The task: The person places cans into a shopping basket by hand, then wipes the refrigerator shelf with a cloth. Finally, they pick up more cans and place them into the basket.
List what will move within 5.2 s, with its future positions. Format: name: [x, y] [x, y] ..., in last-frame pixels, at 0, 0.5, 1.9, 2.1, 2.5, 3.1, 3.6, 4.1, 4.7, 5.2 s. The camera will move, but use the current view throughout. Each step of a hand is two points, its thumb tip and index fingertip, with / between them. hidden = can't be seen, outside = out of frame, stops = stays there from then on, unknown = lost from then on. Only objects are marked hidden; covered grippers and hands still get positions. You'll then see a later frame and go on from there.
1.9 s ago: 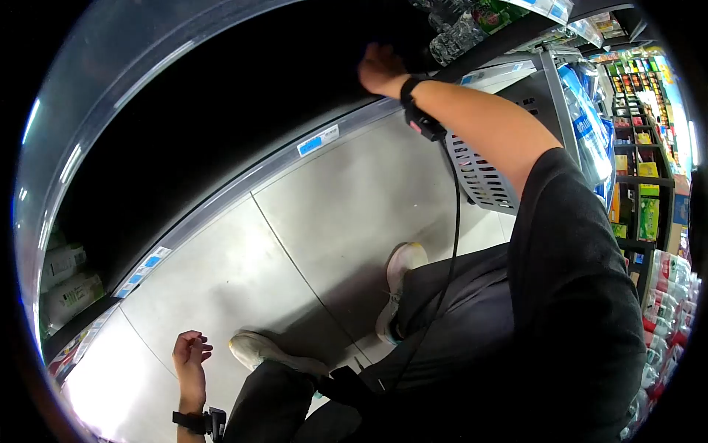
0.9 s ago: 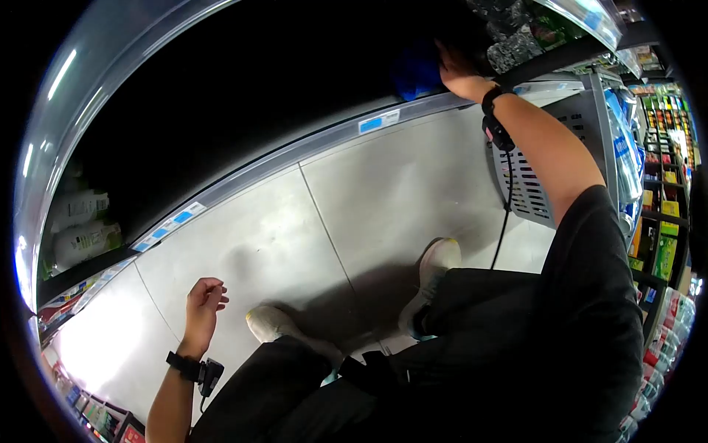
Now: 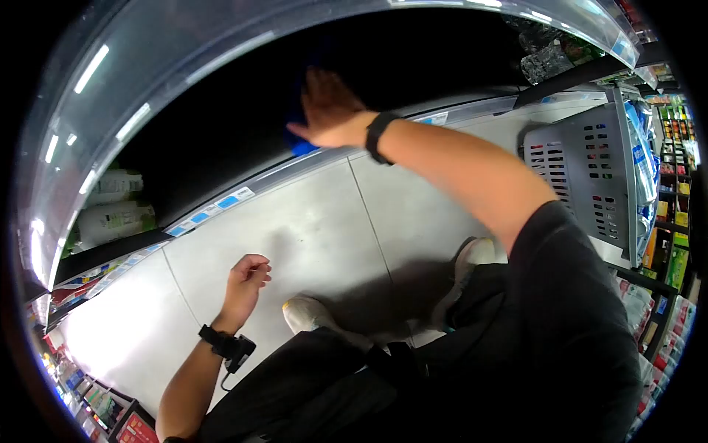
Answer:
blue cleaning cloth: [308, 109] [318, 98] [445, 20] [373, 15] [273, 80] [446, 68] [458, 43] hidden hidden hidden
left hand: [265, 264]/[269, 261] [262, 242]/[267, 238] [243, 281]/[245, 277] [241, 293]/[244, 289] [249, 299]/[252, 296] [264, 243]/[267, 242] [258, 246]/[259, 246] [251, 248]/[252, 246] [229, 286]/[231, 284] [231, 304]/[232, 300]
right hand: [293, 120]/[309, 83] [332, 100]/[335, 79] [423, 20]/[437, 1] [356, 30]/[358, 12] [277, 92]/[265, 75] [448, 61]/[449, 44] [461, 39]/[462, 33] [444, 9]/[446, 4] outside [322, 13]/[323, 3]

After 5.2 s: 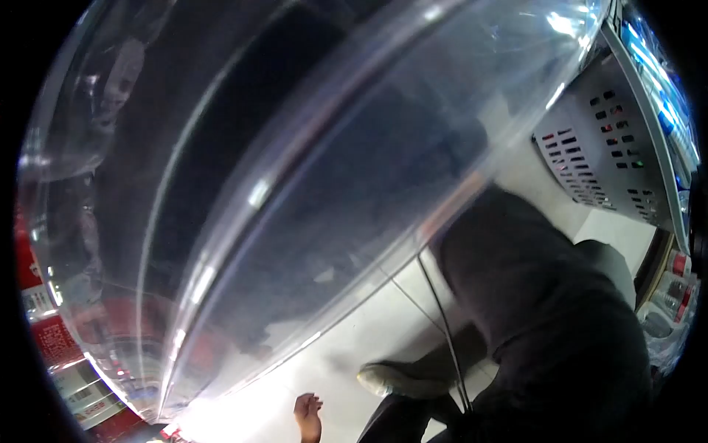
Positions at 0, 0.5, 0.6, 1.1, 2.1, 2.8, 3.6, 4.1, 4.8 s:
blue cleaning cloth: hidden hidden hidden [457, 82] [371, 160] [277, 256] [385, 169] [280, 266] [282, 243]
left hand: [314, 394]/[314, 390] [322, 386]/[322, 383] [322, 378]/[322, 375] [326, 363]/[327, 358] [333, 352]/[335, 349] [334, 351]/[335, 347] [333, 356]/[334, 352] [293, 330]/[278, 311] [307, 225]/[292, 194]
right hand: [258, 120]/[253, 105] [254, 186]/[246, 183] [274, 196]/[272, 190] [432, 72]/[425, 58] [350, 186]/[347, 148] [298, 256]/[281, 232] [366, 173]/[358, 136] [286, 292]/[273, 262] [487, 296]/[479, 290]

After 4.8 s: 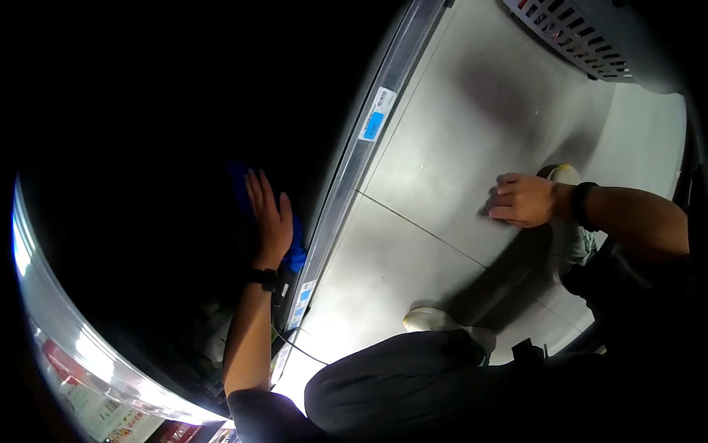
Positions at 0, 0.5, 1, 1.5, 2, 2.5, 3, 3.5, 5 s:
blue cleaning cloth: [265, 215] [234, 173] [230, 197] [235, 254] [237, 256] [242, 223] [242, 287] [278, 268] [228, 267]
left hand: [282, 190]/[261, 167] [233, 135]/[220, 120] [215, 161]/[205, 149] [219, 229]/[208, 224] [223, 228]/[210, 216] [267, 212]/[249, 195] [262, 264]/[249, 254] [290, 229]/[280, 201] [218, 249]/[216, 251]
right hand: [502, 216]/[490, 211] [536, 219]/[535, 212] [524, 211]/[523, 208] [520, 207]/[517, 204] [516, 206]/[513, 207] [528, 202]/[525, 203] [522, 196]/[524, 197] [523, 195]/[521, 193] [520, 191]/[521, 189]

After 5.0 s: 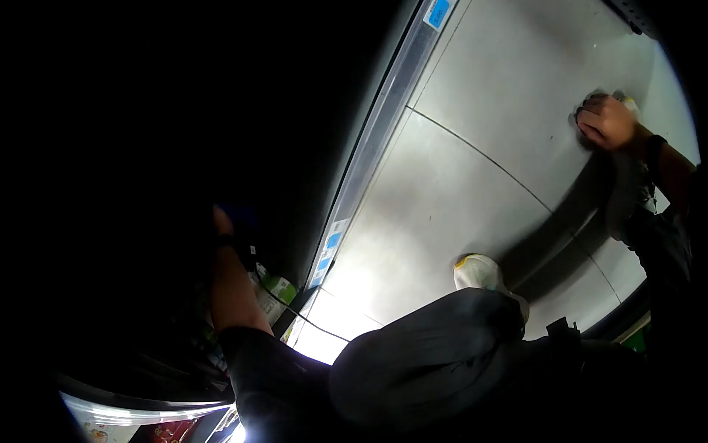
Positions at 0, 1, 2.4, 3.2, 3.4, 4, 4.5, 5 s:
blue cleaning cloth: [237, 219] [293, 261] [320, 93] [258, 263] [258, 263] [258, 263] [278, 190] [251, 142]
left hand: [224, 199]/[223, 203] [276, 251]/[278, 248] [331, 320]/[324, 316] [342, 343]/[337, 338] [350, 354]/[346, 348] [366, 348]/[365, 343] [384, 319]/[383, 313] [373, 318]/[373, 313]
right hand: [586, 123]/[587, 120] [581, 142]/[583, 139] [328, 65]/[311, 32] [280, 217]/[268, 206] [278, 214]/[267, 205] [316, 284]/[313, 282] [281, 159]/[253, 162] [228, 134]/[204, 130]

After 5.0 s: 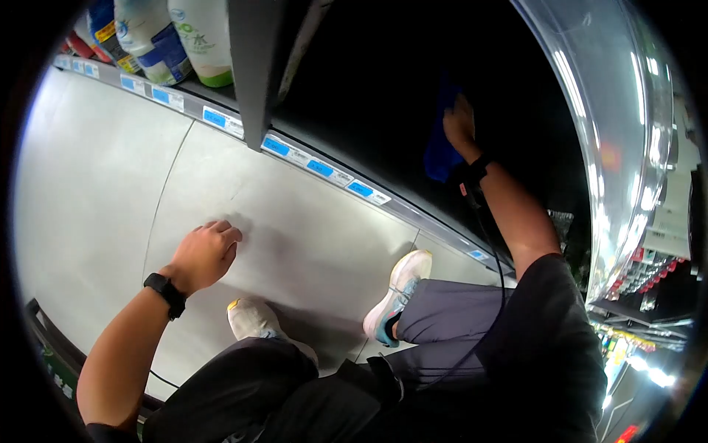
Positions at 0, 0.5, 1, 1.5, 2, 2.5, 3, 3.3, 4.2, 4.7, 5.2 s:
blue cleaning cloth: [446, 133] [408, 96] [397, 99] [382, 103] [363, 109] [329, 140] [329, 149] [424, 182] [368, 149] [404, 161] [488, 225]
left hand: [230, 244]/[236, 241] [216, 259]/[221, 254] [208, 269]/[214, 262] [218, 247]/[222, 243] [217, 263]/[222, 257] [211, 269]/[216, 263] [229, 262]/[233, 257] [238, 237]/[243, 233] [236, 239]/[241, 235] [237, 229]/[242, 225] [267, 200]/[273, 198]
right hand: [447, 103]/[459, 83] [397, 48]/[400, 43] [376, 31]/[378, 28] [339, 49]/[339, 43] [323, 72]/[321, 50] [309, 126]/[295, 111] [324, 147]/[299, 132] [431, 184]/[415, 174] [338, 120]/[334, 105] [401, 165]/[388, 147] [493, 195]/[499, 191]

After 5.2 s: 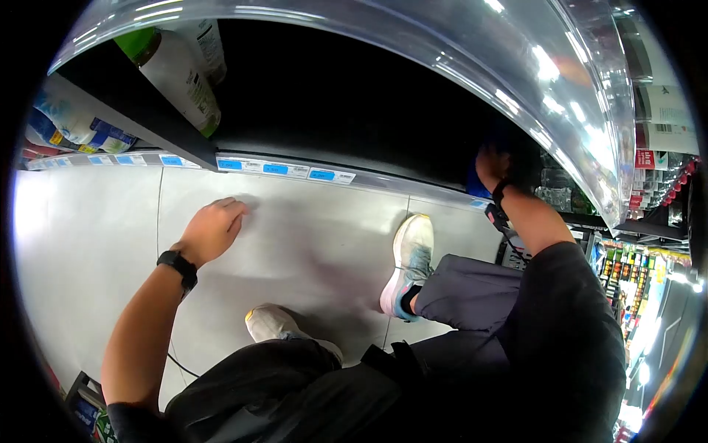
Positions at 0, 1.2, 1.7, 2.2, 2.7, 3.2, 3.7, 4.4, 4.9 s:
blue cleaning cloth: [485, 171] [397, 155] [409, 159] [466, 182] [500, 197] hidden hidden [427, 144] [369, 128]
left hand: [237, 216]/[243, 212] [254, 209]/[259, 207] [253, 222]/[258, 221] [241, 241]/[244, 238] [248, 216]/[251, 216] [249, 219]/[253, 218] [251, 221]/[256, 220] [221, 254]/[227, 251] [226, 258]/[230, 254]
right hand: [480, 139]/[485, 132] [415, 179]/[393, 150] [467, 193]/[455, 170] [403, 169]/[382, 149] [496, 168]/[498, 151] [520, 176]/[527, 173] [507, 166]/[517, 161] [429, 107]/[436, 98] [331, 128]/[324, 98]

